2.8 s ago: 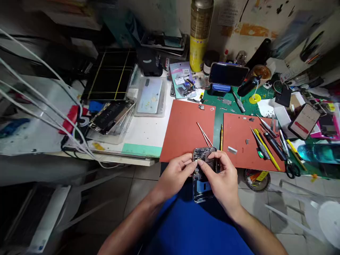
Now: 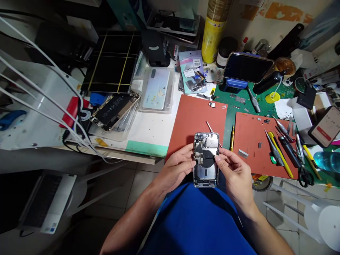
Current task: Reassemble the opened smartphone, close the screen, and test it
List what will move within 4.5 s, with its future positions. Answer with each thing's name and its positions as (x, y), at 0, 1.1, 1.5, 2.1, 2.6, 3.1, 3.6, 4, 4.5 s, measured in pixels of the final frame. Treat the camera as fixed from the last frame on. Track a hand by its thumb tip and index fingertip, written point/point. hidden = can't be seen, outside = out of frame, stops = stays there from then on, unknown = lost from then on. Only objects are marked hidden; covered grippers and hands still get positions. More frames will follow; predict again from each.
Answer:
opened smartphone chassis: (206, 160) (206, 158) (208, 158) (209, 158) (209, 158) (213, 155) (218, 158) (218, 159) (216, 155)
left hand: (200, 162)/(205, 145) (204, 157)/(202, 147) (204, 157)/(203, 148) (204, 158)/(204, 150) (206, 157)/(204, 150) (209, 163)/(210, 153) (211, 171)/(217, 160) (211, 170)/(216, 160) (211, 163)/(212, 154)
right hand: (217, 157)/(217, 150) (206, 157)/(215, 144) (207, 157)/(215, 144) (209, 157)/(216, 144) (209, 160)/(219, 144) (213, 163)/(222, 147) (215, 165)/(226, 147) (215, 166)/(226, 149) (215, 163)/(224, 148)

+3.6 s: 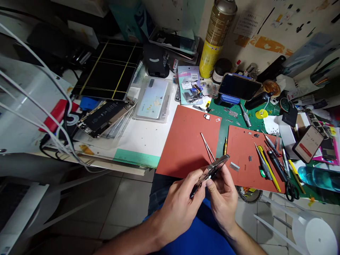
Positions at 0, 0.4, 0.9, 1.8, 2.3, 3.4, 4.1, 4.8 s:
opened smartphone chassis: (211, 172) (210, 173) (209, 168) (207, 174) (207, 174) (208, 173) (208, 174) (201, 181)
left hand: (204, 186)/(210, 174) (203, 185)/(208, 174) (204, 177)/(205, 167) (206, 177)/(206, 159) (205, 179)/(207, 160) (204, 176)/(207, 159) (205, 173)/(208, 157) (181, 158)/(198, 153)
right hand: (208, 179)/(219, 160) (207, 180)/(219, 162) (207, 177)/(217, 161) (206, 173)/(215, 156) (204, 174)/(214, 155) (204, 173)/(216, 154) (205, 172)/(216, 155) (227, 165)/(217, 162)

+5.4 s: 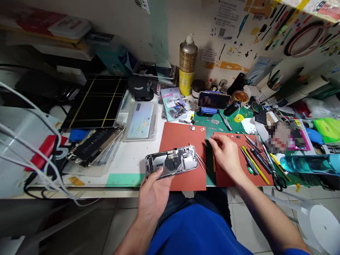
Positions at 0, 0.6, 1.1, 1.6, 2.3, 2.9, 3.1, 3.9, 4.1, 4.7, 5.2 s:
opened smartphone chassis: (172, 162) (165, 172) (163, 184) (164, 184) (168, 182) (165, 183) (165, 184) (178, 171) (177, 172) (179, 168) (175, 165)
gold precision screwdriver: (214, 161) (214, 161) (214, 161) (214, 161) (214, 161) (214, 161) (214, 161) (214, 161) (214, 161) (217, 143) (200, 133)
small SIM card tray: (202, 129) (198, 129) (170, 177) hidden hidden hidden hidden hidden hidden hidden hidden
left hand: (163, 165)/(160, 153) (164, 170)/(161, 160) (169, 178)/(165, 174) (172, 178)/(167, 176) (174, 174)/(169, 169) (137, 176)/(151, 166) (124, 185)/(147, 169) (170, 187)/(171, 173) (180, 196)/(168, 172) (176, 193)/(170, 176) (164, 165)/(168, 158)
right hand: (209, 140)/(208, 141) (204, 130)/(202, 130) (174, 177)/(172, 175) (179, 178)/(173, 177) (184, 172)/(178, 172) (195, 168)/(190, 177) (187, 164)/(182, 166) (223, 147)/(223, 153) (215, 162)/(217, 166) (214, 144)/(217, 142) (197, 133)/(205, 130)

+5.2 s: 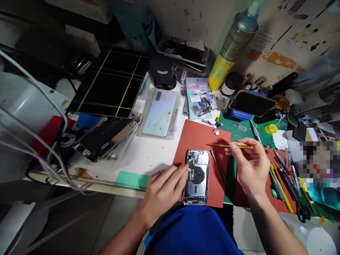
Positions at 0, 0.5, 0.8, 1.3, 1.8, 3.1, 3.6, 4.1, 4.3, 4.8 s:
gold precision screwdriver: (236, 147) (222, 134) (221, 135) (208, 164) (211, 169) (210, 170) (206, 162) (204, 161) (203, 161) (191, 158)
left hand: (183, 174)/(189, 167) (182, 173)/(189, 166) (182, 174)/(188, 166) (184, 172)/(187, 166) (184, 172)/(186, 173) (189, 175)/(189, 169) (194, 185)/(193, 175) (194, 184)/(192, 175) (193, 184)/(192, 174) (193, 186)/(191, 179)
right hand: (232, 145)/(239, 142) (220, 132)/(225, 134) (221, 133)/(226, 135) (210, 162)/(214, 158) (210, 170)/(216, 164) (211, 174)/(213, 166) (210, 163)/(207, 159) (207, 162)/(205, 160) (207, 162)/(204, 159) (198, 162)/(191, 160)

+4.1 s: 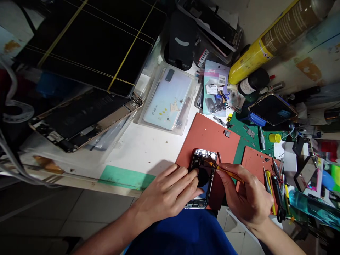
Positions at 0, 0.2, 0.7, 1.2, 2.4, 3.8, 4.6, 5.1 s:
opened smartphone chassis: (201, 179) (201, 179) (201, 180) (201, 180) (200, 180) (200, 180) (198, 184) (197, 186)
gold precision screwdriver: (224, 170) (223, 170) (210, 164) (205, 161) (206, 161) (232, 138) (227, 161) (219, 173)
left hand: (199, 188)/(199, 179) (198, 188)/(199, 178) (198, 190)/(197, 182) (199, 191)/(197, 183) (200, 191)/(195, 185) (201, 191)/(199, 180) (188, 174)/(189, 167) (189, 175)/(190, 176)
right hand: (224, 169)/(225, 168) (224, 170)/(224, 167) (215, 170)/(208, 167) (213, 168)/(205, 162) (215, 166)/(206, 160) (229, 134)/(231, 131) (228, 156)/(230, 153) (222, 168)/(222, 164)

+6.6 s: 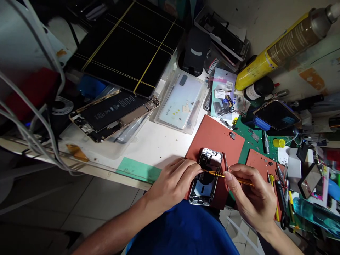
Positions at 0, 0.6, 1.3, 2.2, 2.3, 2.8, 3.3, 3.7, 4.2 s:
gold precision screwdriver: (228, 177) (228, 176) (229, 166) (225, 162) (225, 161) (223, 161) (219, 161) (216, 157) (217, 156)
left hand: (197, 171)/(202, 170) (199, 172)/(202, 169) (207, 189)/(205, 177) (204, 182)/(203, 171) (204, 183)/(203, 172) (203, 181)/(203, 171) (198, 179)/(204, 175) (200, 179)/(204, 174) (200, 179)/(203, 177)
right hand: (227, 177)/(230, 171) (227, 176)/(229, 170) (231, 165)/(230, 164) (226, 161)/(224, 158) (225, 161)/(223, 158) (222, 159)/(219, 155) (216, 161)/(208, 155) (213, 157)/(205, 155) (212, 155)/(207, 154)

